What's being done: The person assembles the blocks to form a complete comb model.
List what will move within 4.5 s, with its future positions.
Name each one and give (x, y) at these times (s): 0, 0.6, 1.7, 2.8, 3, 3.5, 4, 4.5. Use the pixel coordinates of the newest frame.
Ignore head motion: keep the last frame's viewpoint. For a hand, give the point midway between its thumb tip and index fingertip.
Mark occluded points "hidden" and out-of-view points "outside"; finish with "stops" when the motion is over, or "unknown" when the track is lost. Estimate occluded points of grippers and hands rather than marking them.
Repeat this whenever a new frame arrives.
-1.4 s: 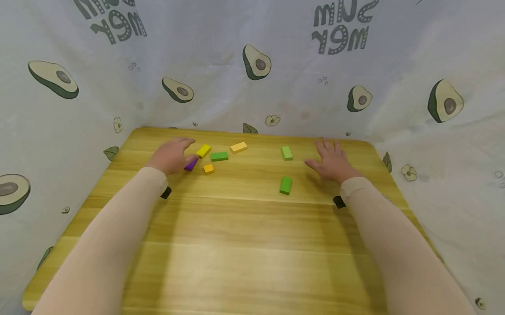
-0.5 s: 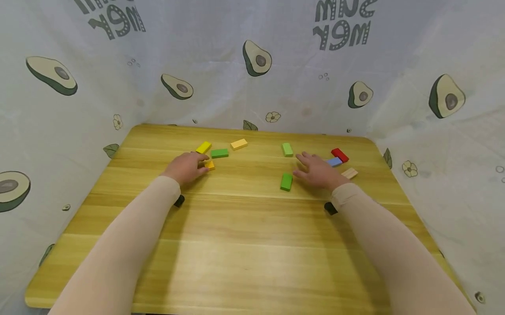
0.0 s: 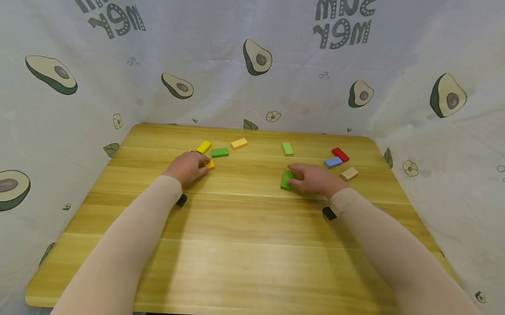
green rectangular block: (286, 180) (286, 180) (286, 180) (259, 151) stops
right hand: (297, 175) (295, 180) (296, 182) (268, 151) (267, 150) (267, 151) (267, 151) (278, 145)

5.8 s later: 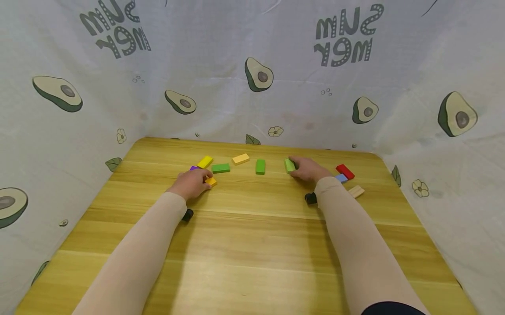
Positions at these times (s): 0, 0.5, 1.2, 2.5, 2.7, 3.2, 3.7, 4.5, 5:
light green rectangular block: (290, 165) (290, 165) hidden (272, 175) (265, 178) (260, 184) stops

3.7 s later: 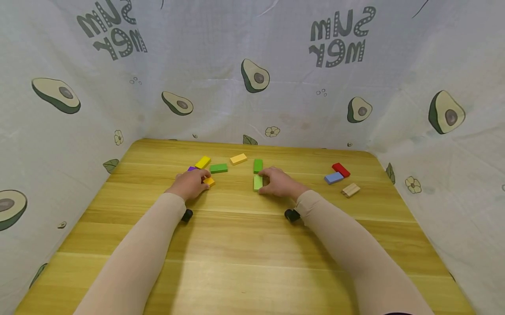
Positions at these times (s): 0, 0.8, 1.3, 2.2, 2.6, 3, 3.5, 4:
right hand: (267, 184) (267, 181) (267, 181) (267, 180) (268, 177) (269, 171) (269, 172) unknown

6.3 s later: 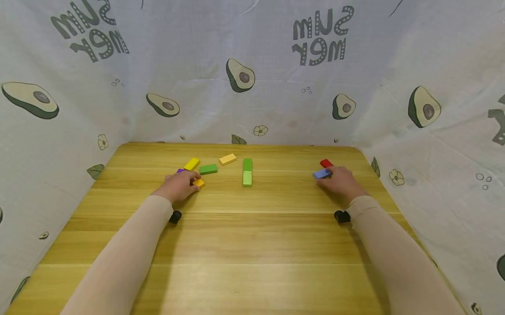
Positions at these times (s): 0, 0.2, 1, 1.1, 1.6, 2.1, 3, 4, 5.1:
light blue rectangular block: (321, 174) (322, 174) (321, 173) (321, 173) (319, 173) (315, 173) (278, 178) (250, 193) (248, 195)
right hand: (332, 175) (332, 176) (332, 175) (331, 175) (329, 175) (326, 173) (288, 180) (260, 196) (257, 197)

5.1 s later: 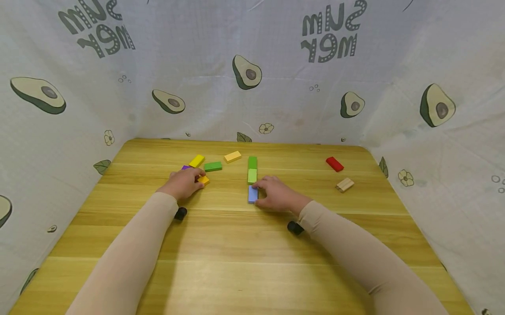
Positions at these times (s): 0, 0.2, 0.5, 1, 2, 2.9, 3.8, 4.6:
small orange block: (204, 179) (203, 179) (203, 179) (204, 179) (203, 179) (203, 179) (204, 180) (214, 188)
left hand: (213, 182) (213, 182) (213, 182) (213, 182) (213, 182) (213, 182) (213, 182) (223, 190)
right hand: (262, 196) (262, 196) (261, 195) (261, 194) (260, 192) (263, 179) stops

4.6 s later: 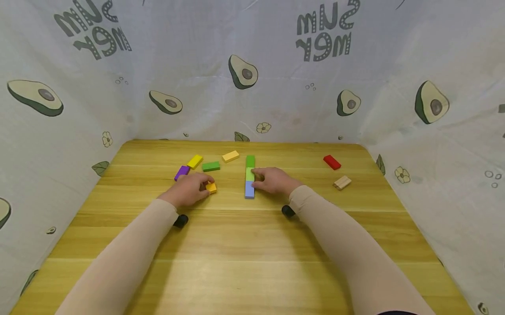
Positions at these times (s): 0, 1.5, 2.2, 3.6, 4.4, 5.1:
small orange block: (211, 187) (247, 202) stops
left hand: (221, 189) (255, 204) (256, 203) (250, 196) (189, 175) (191, 179)

